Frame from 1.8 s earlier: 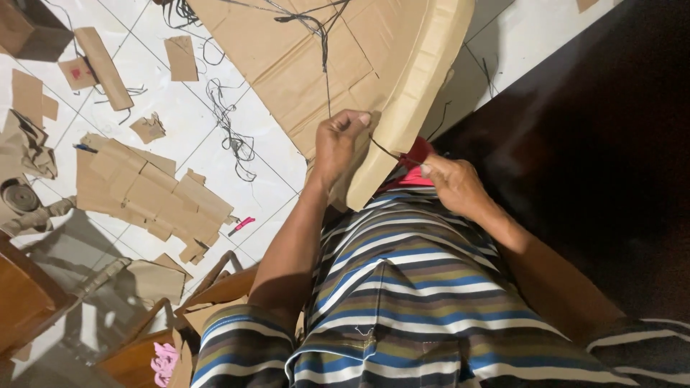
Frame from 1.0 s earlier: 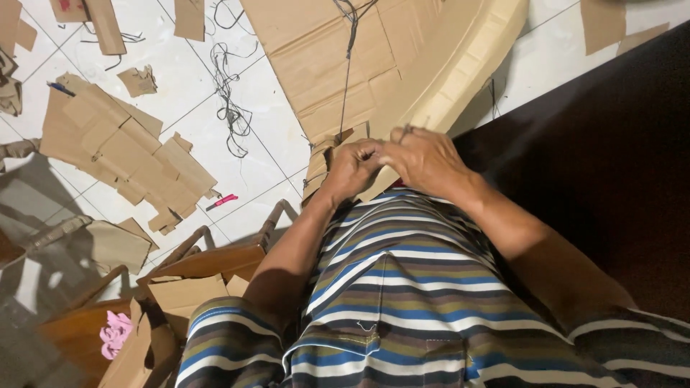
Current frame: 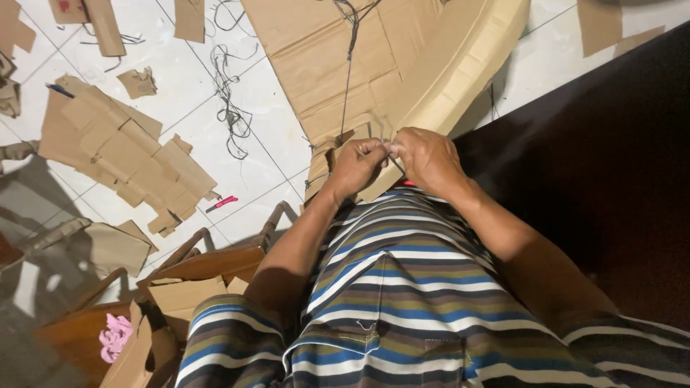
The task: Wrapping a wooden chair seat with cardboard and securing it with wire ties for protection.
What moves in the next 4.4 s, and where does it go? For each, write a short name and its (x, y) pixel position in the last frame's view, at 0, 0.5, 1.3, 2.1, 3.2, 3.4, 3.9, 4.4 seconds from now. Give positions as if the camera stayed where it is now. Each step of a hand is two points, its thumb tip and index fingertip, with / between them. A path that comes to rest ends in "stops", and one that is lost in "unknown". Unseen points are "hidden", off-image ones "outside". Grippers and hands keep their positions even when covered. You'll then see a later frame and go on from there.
left hand: (388, 148)/(388, 162) (387, 159)/(389, 151) (380, 157)/(381, 159) (386, 162)/(390, 157) (382, 161)/(388, 156) (383, 161)/(388, 156) (372, 147)/(366, 153) (369, 144)/(368, 151)
right hand: (395, 149)/(398, 151) (391, 164)/(393, 164) (397, 150)/(397, 151) (399, 164)/(395, 157) (396, 159)/(390, 158) (399, 156)/(393, 155) (406, 174)/(406, 180) (404, 171)/(398, 178)

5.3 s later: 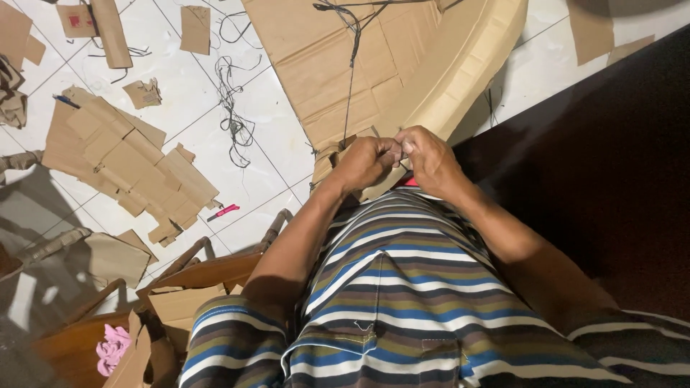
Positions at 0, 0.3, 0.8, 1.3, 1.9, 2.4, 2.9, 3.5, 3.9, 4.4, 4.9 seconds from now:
left hand: (400, 156)/(401, 163) (399, 154)/(401, 160) (392, 144)/(392, 151) (388, 159)/(380, 129) (389, 161)/(388, 158) (391, 163)/(388, 159) (392, 161)/(389, 160) (385, 162)/(383, 163) (418, 153)/(402, 116) (469, 121)/(451, 76) (475, 116)/(456, 63)
right hand: (408, 143)/(405, 149) (407, 139)/(404, 138) (393, 158)/(393, 153) (400, 156)/(401, 156) (401, 152)/(405, 156) (397, 152)/(404, 154) (397, 151)/(402, 152) (416, 163)/(418, 168) (462, 112)/(494, 82) (464, 71)/(496, 19) outside

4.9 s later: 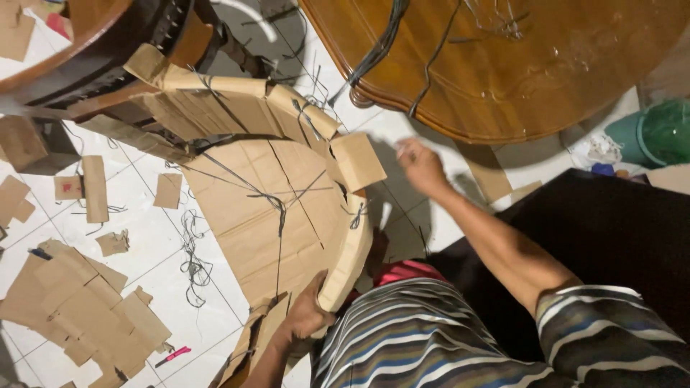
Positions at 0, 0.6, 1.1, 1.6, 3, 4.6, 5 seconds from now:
dark string tie with frayed ends: hidden hidden hidden hidden (353, 283) (323, 307) (332, 297)
left hand: (335, 321)/(327, 269) (339, 312)/(327, 265) (341, 309)/(320, 276) (338, 304)/(323, 271) (330, 244)/(324, 246) (361, 223)/(355, 245) (366, 225)/(366, 250)
right hand: (401, 158)/(397, 150) (435, 69)/(432, 79) outside unknown

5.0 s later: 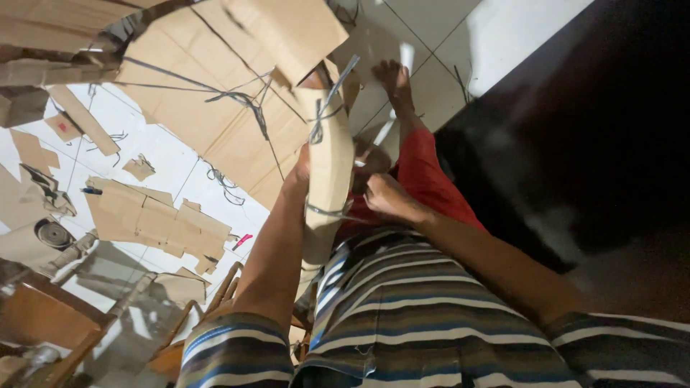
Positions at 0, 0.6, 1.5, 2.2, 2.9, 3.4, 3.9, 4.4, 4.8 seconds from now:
dark string tie with frayed ends: (329, 212) (324, 223) (287, 220) (292, 214) (285, 224) (293, 210) (297, 208) (296, 203) (278, 211)
left hand: (337, 126)/(355, 151) (276, 203)/(303, 186) (288, 229)/(293, 200) (303, 207)/(306, 206) (295, 221)/(306, 225) (288, 212)/(302, 225) (288, 209)/(297, 218) (280, 208)/(292, 210) (249, 200)/(242, 192)
right hand: (362, 195)/(368, 191) (342, 213)/(352, 209) (290, 220)/(292, 225) (291, 229)/(279, 213) (246, 204)/(230, 193) (295, 201)/(302, 204) (302, 191)/(308, 198) (304, 215)/(308, 209) (281, 214)/(290, 213)

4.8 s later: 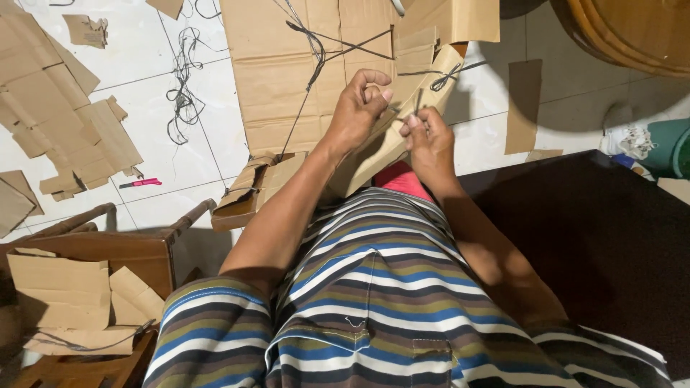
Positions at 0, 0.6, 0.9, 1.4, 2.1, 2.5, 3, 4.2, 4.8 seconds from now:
dark string tie with frayed ends: (405, 116) (399, 110) (410, 113) (419, 122) (412, 128) (409, 126) (407, 135) (405, 127) (396, 129)
left hand: (391, 93)/(389, 85) (376, 94)/(382, 72) (404, 121)/(410, 114) (413, 124)/(415, 127) (411, 127)/(409, 142) (411, 123)/(408, 136) (409, 128)/(405, 131) (403, 121)/(402, 124) (401, 116)/(399, 123)
right hand: (413, 118)/(408, 125) (409, 113)/(399, 123) (417, 111)/(406, 117) (424, 127)/(424, 115) (434, 90)/(431, 68) (418, 129)/(415, 130) (418, 141)/(407, 144) (409, 138)/(407, 139) (397, 142)/(400, 147)

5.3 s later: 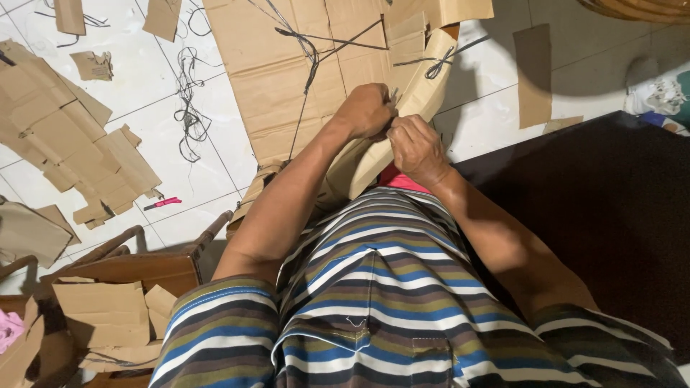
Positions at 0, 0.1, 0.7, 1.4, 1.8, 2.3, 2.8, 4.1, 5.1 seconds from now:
dark string tie with frayed ends: (390, 119) (389, 118) (388, 133) (385, 127) (389, 130) (395, 128) (399, 128) (399, 114) (408, 122)
left hand: (387, 106)/(387, 109) (388, 105)/(388, 113) (365, 88)/(368, 82) (394, 140)/(387, 145) (389, 141)/(383, 154) (376, 134)/(369, 136) (383, 116)/(390, 127) (396, 133)/(394, 118) (406, 117)/(405, 123)
right hand: (388, 132)/(391, 139) (387, 132)/(390, 140) (397, 130)/(399, 133) (393, 129)/(399, 130) (398, 125)/(405, 128) (426, 123)/(424, 127) (418, 123)/(417, 137) (401, 114)/(396, 118) (423, 140)/(430, 144)

